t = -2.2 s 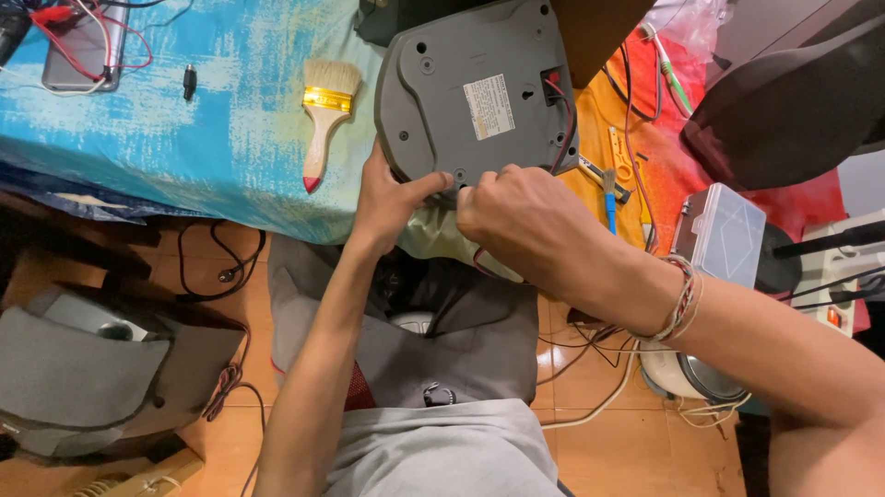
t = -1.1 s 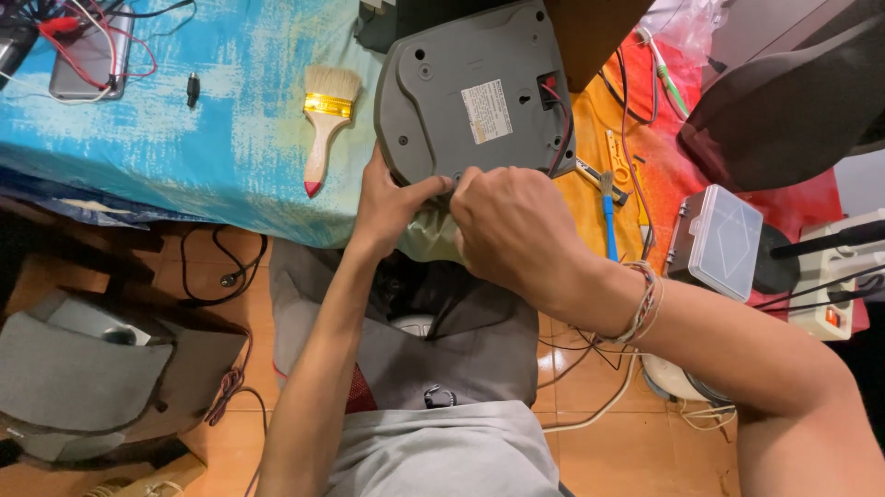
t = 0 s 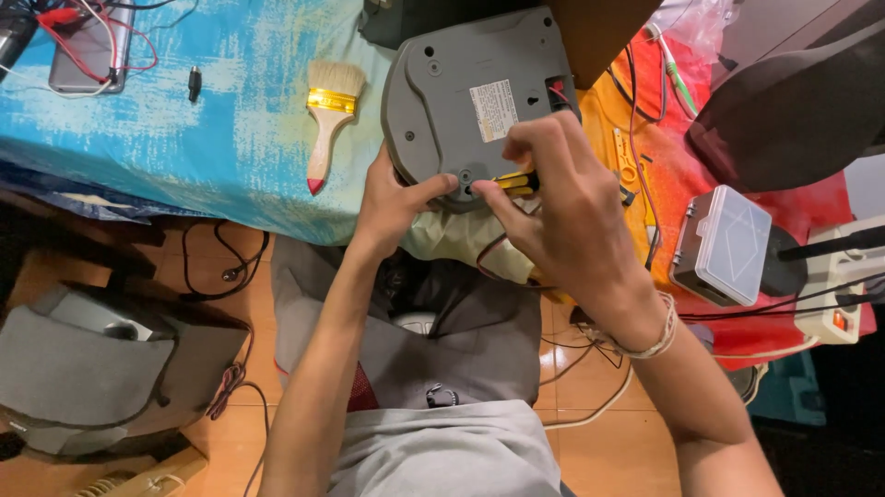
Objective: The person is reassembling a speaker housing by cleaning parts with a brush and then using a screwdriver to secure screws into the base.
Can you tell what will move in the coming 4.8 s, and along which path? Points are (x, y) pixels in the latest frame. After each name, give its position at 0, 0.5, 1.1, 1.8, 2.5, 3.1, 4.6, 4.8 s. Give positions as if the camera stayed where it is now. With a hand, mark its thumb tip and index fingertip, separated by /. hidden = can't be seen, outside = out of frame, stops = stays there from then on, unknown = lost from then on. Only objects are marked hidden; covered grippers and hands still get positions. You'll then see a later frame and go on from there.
yellow-handled screwdriver: (512, 181) (499, 201) (498, 195) (516, 184) (525, 174) (529, 186) (535, 191) (539, 193)
right hand: (481, 184)/(514, 159) (484, 200)/(519, 179) (489, 199)/(527, 194) (517, 188)/(553, 166) (534, 188)/(553, 175) (549, 192)/(584, 200) (543, 207)/(569, 183) (533, 205)/(549, 190)

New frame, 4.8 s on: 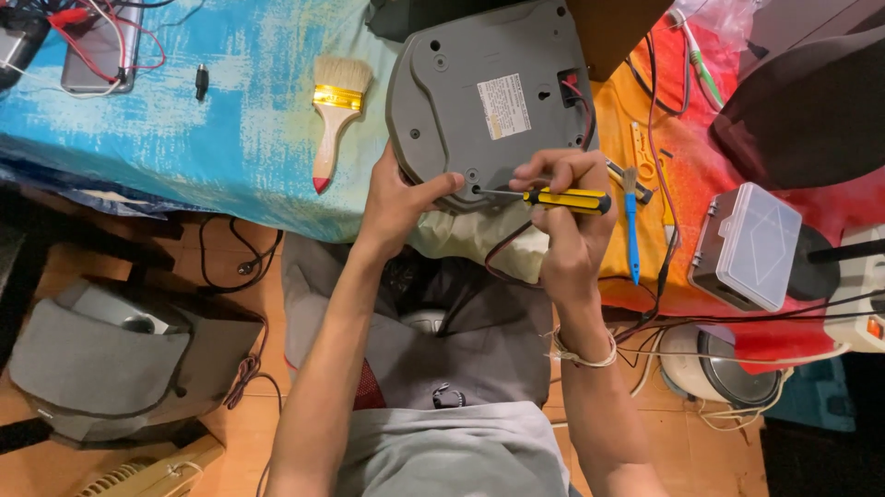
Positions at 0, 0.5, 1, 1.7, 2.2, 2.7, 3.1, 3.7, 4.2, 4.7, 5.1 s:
gray Sony speaker: (491, 102) (490, 105) (490, 105) (491, 105) (491, 104) (491, 103) (492, 103) (494, 104) (491, 102) (473, 104) (448, 93)
yellow-handled screwdriver: (545, 197) (563, 188) (555, 191) (554, 200) (539, 191) (530, 198) (528, 190) (510, 200) (539, 193) (589, 217) (545, 181)
left hand: (465, 176)/(432, 130) (464, 176)/(431, 129) (467, 176)/(433, 129) (466, 176)/(434, 135) (459, 174)/(438, 134) (461, 174)/(440, 132) (460, 174)/(440, 133) (461, 174)/(442, 136) (458, 173)/(440, 136) (457, 188)/(419, 151) (455, 185)/(392, 140)
right hand: (539, 209)/(555, 194) (567, 172)/(558, 190) (553, 178)/(542, 197) (545, 186)/(536, 209) (551, 178)/(538, 180) (521, 200)/(540, 207) (532, 192)/(531, 190) (576, 194)/(532, 198) (564, 201)/(537, 182) (587, 192)/(564, 199) (513, 159)/(531, 174)

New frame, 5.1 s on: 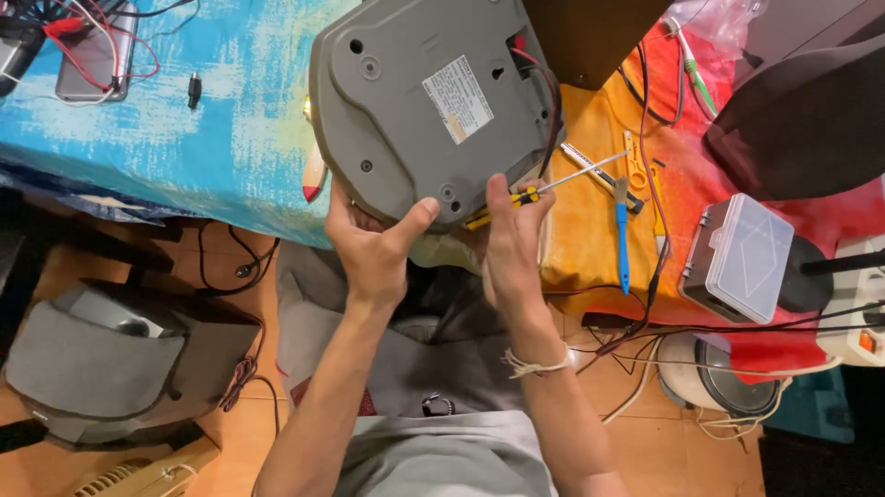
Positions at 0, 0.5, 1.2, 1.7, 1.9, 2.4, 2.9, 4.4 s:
gray Sony speaker: (433, 106) (514, 71) (424, 108) (414, 74) (480, 95) (477, 103) (458, 71) (464, 79)
yellow-handled screwdriver: (531, 193) (628, 158) (555, 162) (464, 158) (464, 160) (464, 165) (465, 170) (492, 173)
black precision screwdriver with red cap: hidden (410, 186) (350, 162) (303, 142) stops
left hand: (439, 198)/(377, 153) (450, 193)/(429, 139) (288, 124)/(308, 110) (395, 163)/(343, 69) (457, 171)/(488, 133) (477, 183)/(495, 151) (419, 157)/(434, 114) (431, 173)/(441, 134)
right hand: (498, 172)/(519, 185) (586, 117)/(610, 151) (509, 128)/(541, 153) (456, 134)/(438, 150) (451, 139)/(428, 136) (455, 135)/(437, 125) (465, 144)/(454, 142) (461, 203)/(486, 190)

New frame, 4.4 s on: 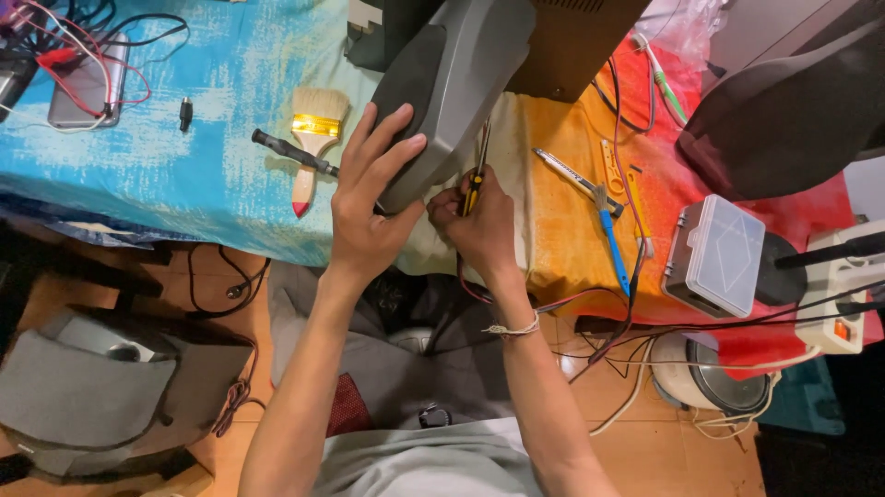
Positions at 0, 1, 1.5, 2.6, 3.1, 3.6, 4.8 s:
gray Sony speaker: (445, 90) (458, 112) (456, 113) (448, 126) (437, 151) (426, 153) (433, 153)
yellow-handled screwdriver: (477, 179) (505, 215) (510, 211) (575, 193) (611, 168) (538, 179) (274, 143)
black precision screwdriver with red cap: (299, 155) (299, 155) (299, 155) (299, 155) (286, 204) (275, 251) (272, 169)
red and black speaker cable: (463, 283) (463, 273) (462, 268) (521, 263) (557, 233) (508, 276) (508, 276)
left hand: (418, 179)/(426, 141) (452, 194)/(452, 166) (451, 195)/(451, 165) (418, 205)/(429, 162) (371, 217)/(419, 186) (344, 217)/(399, 167) (252, 118)/(238, 84)
right hand: (448, 208)/(471, 195) (468, 214)/(490, 225) (481, 204)/(494, 217) (536, 202)/(558, 197) (569, 155)/(594, 165) (491, 175)/(518, 164) (251, 172)/(257, 149)

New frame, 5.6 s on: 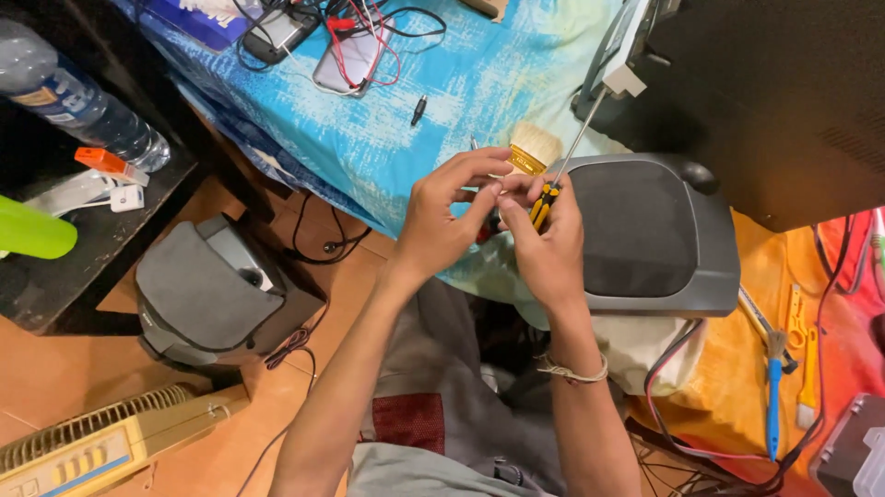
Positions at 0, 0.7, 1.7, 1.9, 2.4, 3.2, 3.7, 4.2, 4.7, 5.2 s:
gray Sony speaker: (636, 232) (636, 232) (636, 232) (636, 232) (636, 232) (638, 238) (650, 239) (657, 253) stops
yellow-handled screwdriver: (550, 193) (657, 319) (643, 373) (605, 365) (544, 399) (748, 404) (774, 354) stops
black precision screwdriver with red cap: (484, 221) (483, 191) stops
left hand: (495, 184)/(512, 168) (592, 249)/(598, 244) (595, 294)/(594, 276) (552, 301)/(537, 307) (536, 347)/(539, 328) (696, 331)/(724, 300) (693, 324)/(724, 300) (701, 326)/(722, 305) stops
right hand: (506, 200)/(529, 198) (656, 300)/(627, 298) (633, 348)/(613, 351) (590, 341)/(579, 352) (533, 374)/(520, 383) (734, 393)/(734, 361) (733, 367)/(757, 346) outside outside outside

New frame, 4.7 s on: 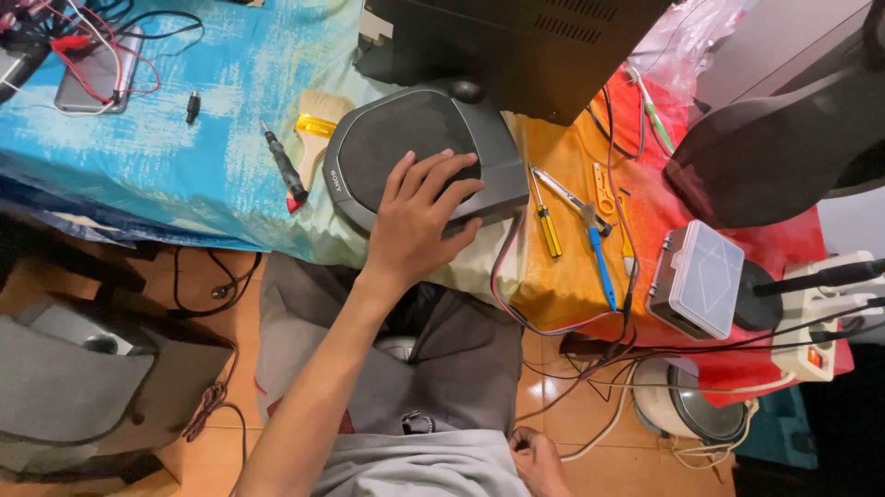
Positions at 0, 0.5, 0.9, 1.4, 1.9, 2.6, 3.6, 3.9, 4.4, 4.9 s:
right hand: (505, 446)/(515, 450) (517, 420)/(518, 423) (499, 439)/(511, 441) (511, 437)/(511, 441) (513, 421)/(522, 425) (509, 436)/(505, 434) (509, 435)/(518, 433) (507, 439)/(501, 438) (500, 446)/(522, 454) (500, 443)/(519, 450)

